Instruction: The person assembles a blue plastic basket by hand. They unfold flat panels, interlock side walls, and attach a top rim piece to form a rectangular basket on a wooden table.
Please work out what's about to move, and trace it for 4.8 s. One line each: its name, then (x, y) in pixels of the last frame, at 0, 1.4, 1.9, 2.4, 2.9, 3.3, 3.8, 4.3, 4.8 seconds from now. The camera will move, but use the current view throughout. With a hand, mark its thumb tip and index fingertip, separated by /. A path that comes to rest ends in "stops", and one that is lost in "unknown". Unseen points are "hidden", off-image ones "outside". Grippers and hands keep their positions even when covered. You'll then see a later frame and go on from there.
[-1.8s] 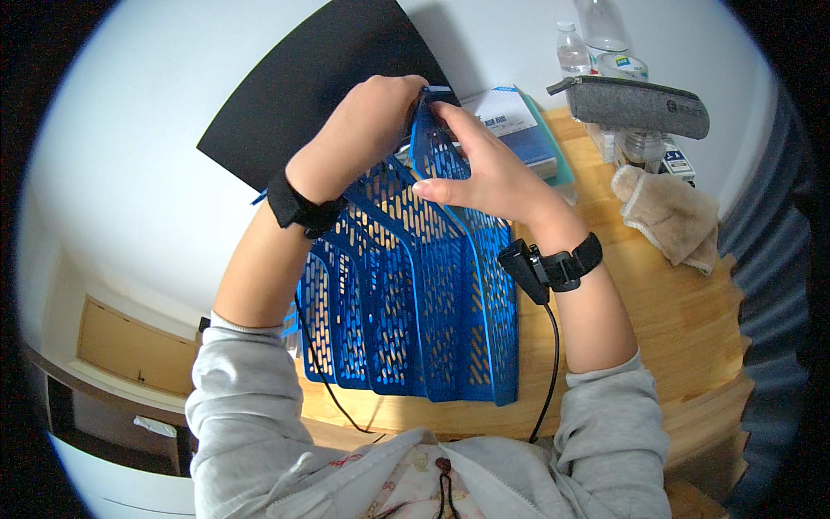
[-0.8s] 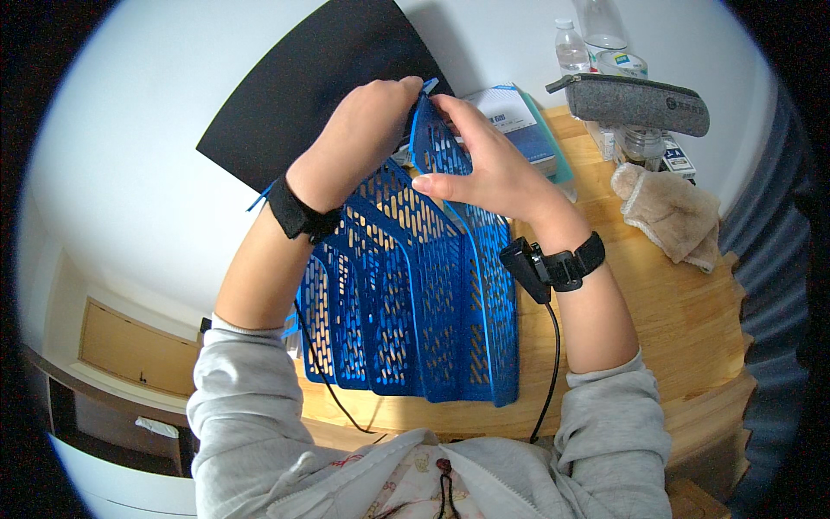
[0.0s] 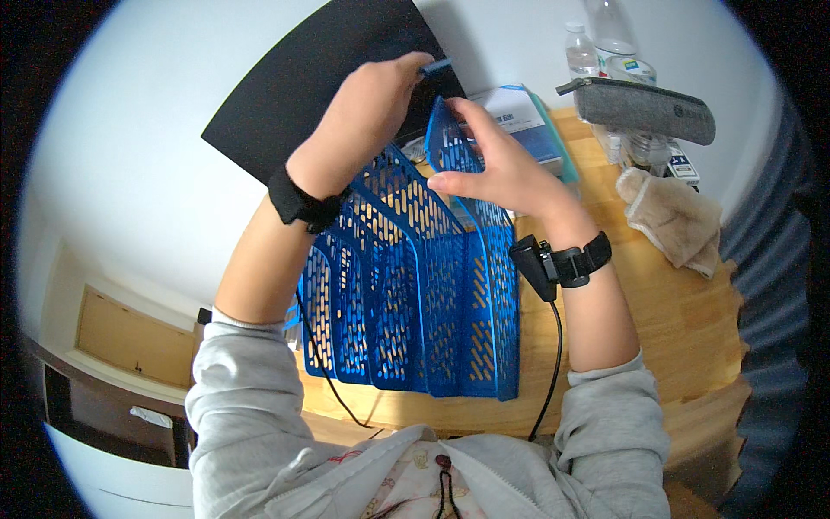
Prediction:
blue perforated basket body with dividers: (407, 282) (396, 325) stops
long blue panel with diagonal slots: (409, 104) (198, 322) (235, 424) (241, 428) (241, 432) stops
blue slotted grid panel: (293, 324) (293, 324) (278, 283) (282, 280) (286, 270) (281, 280) (279, 277) (267, 295) (265, 302)
left hand: (416, 81)/(433, 59) (121, 405)/(112, 386) (169, 449)/(163, 434) (180, 445)/(173, 432) stops
right hand: (430, 187)/(448, 102) (545, 233)/(534, 212) (305, 320)/(291, 313) (301, 316)/(292, 303) (272, 344)/(265, 314) (288, 304)/(285, 296) (295, 306)/(297, 298) (269, 348)/(265, 345) (260, 357)/(252, 353)

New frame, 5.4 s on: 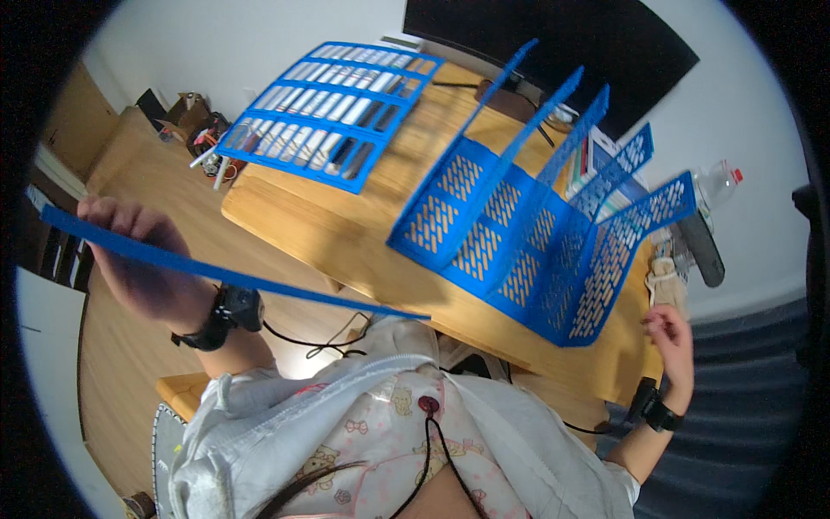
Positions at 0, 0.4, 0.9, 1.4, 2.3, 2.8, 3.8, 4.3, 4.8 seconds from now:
blue perforated basket body with dividers: (519, 227) (513, 232) (517, 231) (515, 232) (509, 186) (528, 163) (578, 207) stops
long blue panel with diagonal slots: (240, 279) (293, 274) (296, 282) (285, 282) (245, 289) (273, 263) (549, 243) (615, 283) (671, 292)
left hand: (91, 251)/(87, 215) (110, 218)/(111, 181) (125, 215)/(121, 186) (125, 223)/(119, 193) (108, 251)/(104, 215) (123, 226)/(133, 170) (525, 127)/(530, 91) (616, 211)/(622, 172) (679, 262)/(694, 223)
right hand: (646, 324)/(646, 312) (583, 332)/(580, 307) (598, 326)/(596, 301) (608, 313)/(602, 305) (512, 296)/(513, 293) (468, 227)/(466, 224) (568, 306)/(563, 291) (605, 348)/(606, 301) (658, 319)/(655, 294)

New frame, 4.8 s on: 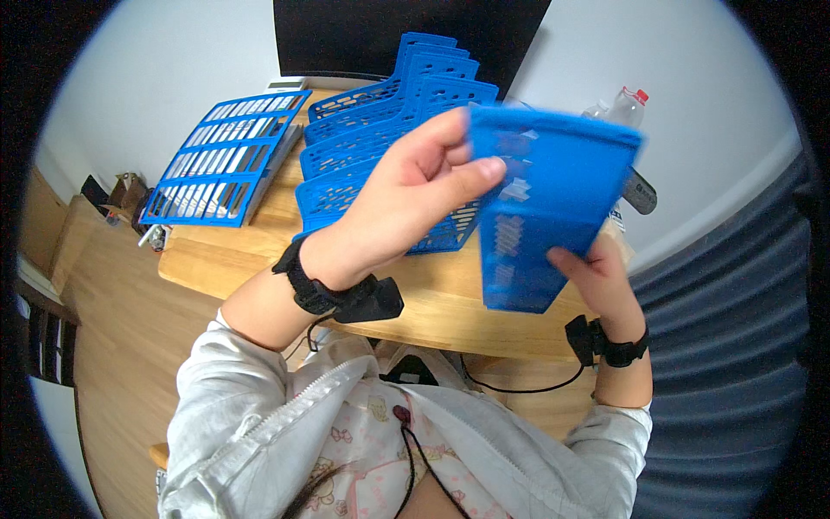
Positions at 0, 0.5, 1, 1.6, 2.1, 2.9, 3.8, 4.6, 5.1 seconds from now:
blue perforated basket body with dividers: (383, 136) (383, 136) (383, 136) (383, 136) (383, 136) (416, 161) (459, 166) (459, 162) (462, 187)
long blue panel with diagonal slots: (542, 214) (610, 130) (506, 73) (435, 36) (447, 45) (399, 69) (417, 85) (447, 80) (437, 82)
left hand: (496, 170)/(513, 129) (448, 64)/(500, 106) (478, 114)/(485, 109) (421, 75)/(417, 52) (420, 76)/(416, 64) (346, 110)/(391, 85) (355, 113)/(389, 101) (402, 118)/(421, 97) (391, 116)/(391, 86)
right hand: (556, 252)/(547, 229) (638, 125)/(633, 96) (602, 129)/(605, 79) (524, 153)/(542, 112) (487, 141)/(488, 104) (493, 129)/(495, 96) (477, 149)/(480, 141) (477, 140)/(482, 131) (489, 127)/(483, 148)

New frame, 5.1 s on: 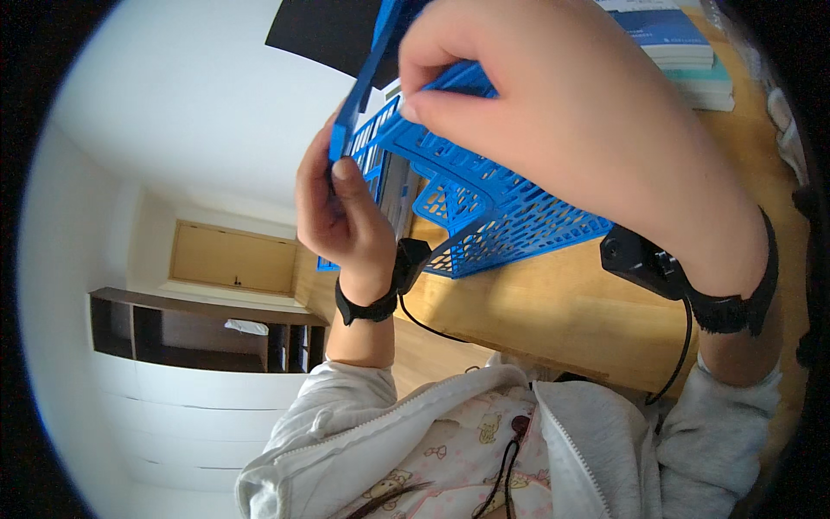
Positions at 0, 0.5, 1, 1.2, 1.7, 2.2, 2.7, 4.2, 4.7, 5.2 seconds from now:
blue perforated basket body with dividers: (486, 188) (493, 207) (492, 211) (490, 209) (488, 209) (488, 208) (484, 205) (427, 151) stops
long blue panel with diagonal slots: (372, 62) (353, 99) (356, 100) (356, 100) (361, 99) (364, 97) (369, 87) (260, 132) (379, 118) (379, 192)
left hand: (342, 159)/(328, 122) (346, 158)/(325, 129) (353, 161)/(329, 131) (357, 160)/(335, 129) (362, 158)/(340, 122) (357, 148)/(345, 106) (343, 143)/(341, 97) (230, 272)/(219, 264) (291, 264)/(289, 246) (330, 247)/(328, 228)
right hand: (420, 84)/(468, 109) (438, 122)/(464, 133) (445, 136)/(463, 141) (446, 140)/(463, 142) (445, 147)/(458, 143) (451, 150)/(457, 139) (447, 150)/(450, 135) outside unknown

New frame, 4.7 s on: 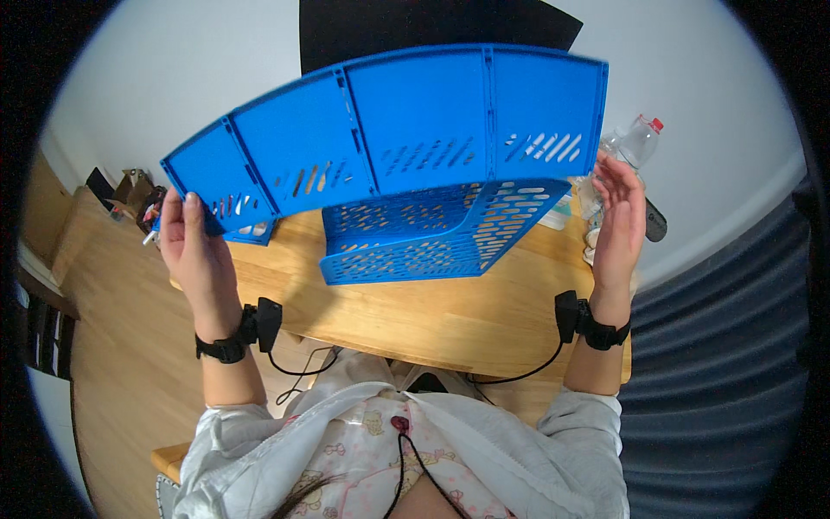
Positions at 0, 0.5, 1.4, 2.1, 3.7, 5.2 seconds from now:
blue perforated basket body with dividers: (428, 218) (428, 218) (428, 218) (428, 218) (428, 218) (450, 211)
long blue panel with diagonal slots: (396, 127) (416, 186) (468, 182) (506, 215) (548, 102) (479, 114)
left hand: (184, 199)/(186, 175) (238, 203)/(241, 182) (267, 201)/(260, 168) (340, 228)/(335, 172) (512, 130)/(493, 66) (452, 173)/(475, 150)
right hand: (624, 194)/(612, 156) (596, 211)/(601, 176) (627, 213)/(628, 198) (644, 209)/(650, 184) (595, 174)/(582, 135) (519, 184)/(519, 167)

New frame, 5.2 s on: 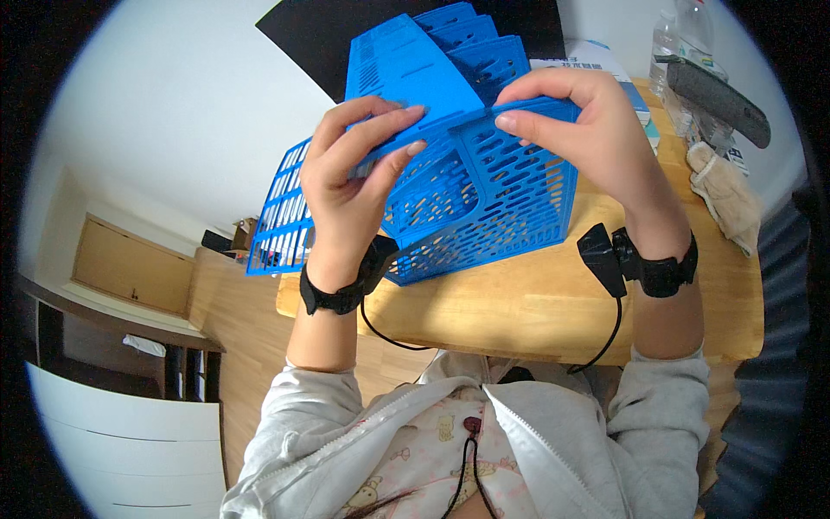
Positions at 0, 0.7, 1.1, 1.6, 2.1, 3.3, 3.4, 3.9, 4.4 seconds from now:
blue perforated basket body with dividers: (467, 182) (464, 172) (463, 173) (459, 169) (468, 162) (493, 196) stops
long blue panel with diagonal slots: (405, 75) (396, 73) (396, 69) (371, 56) (381, 69) (390, 94) (388, 95) (389, 101) (387, 102)
left hand: (420, 148)/(419, 114) (427, 147)/(421, 114) (432, 141)/(415, 110) (358, 109)/(347, 77) (351, 130)/(357, 93) (367, 169)/(364, 130) (367, 169)/(362, 130) (374, 172)/(364, 134) (360, 166)/(364, 144)
right hand: (501, 124)/(500, 102) (512, 118)/(513, 109) (509, 113)/(510, 104) (512, 115)/(514, 110) (507, 107)/(516, 99) (535, 122)/(533, 122) (533, 120)/(526, 117) (528, 123)/(522, 115) (536, 126)/(529, 115)

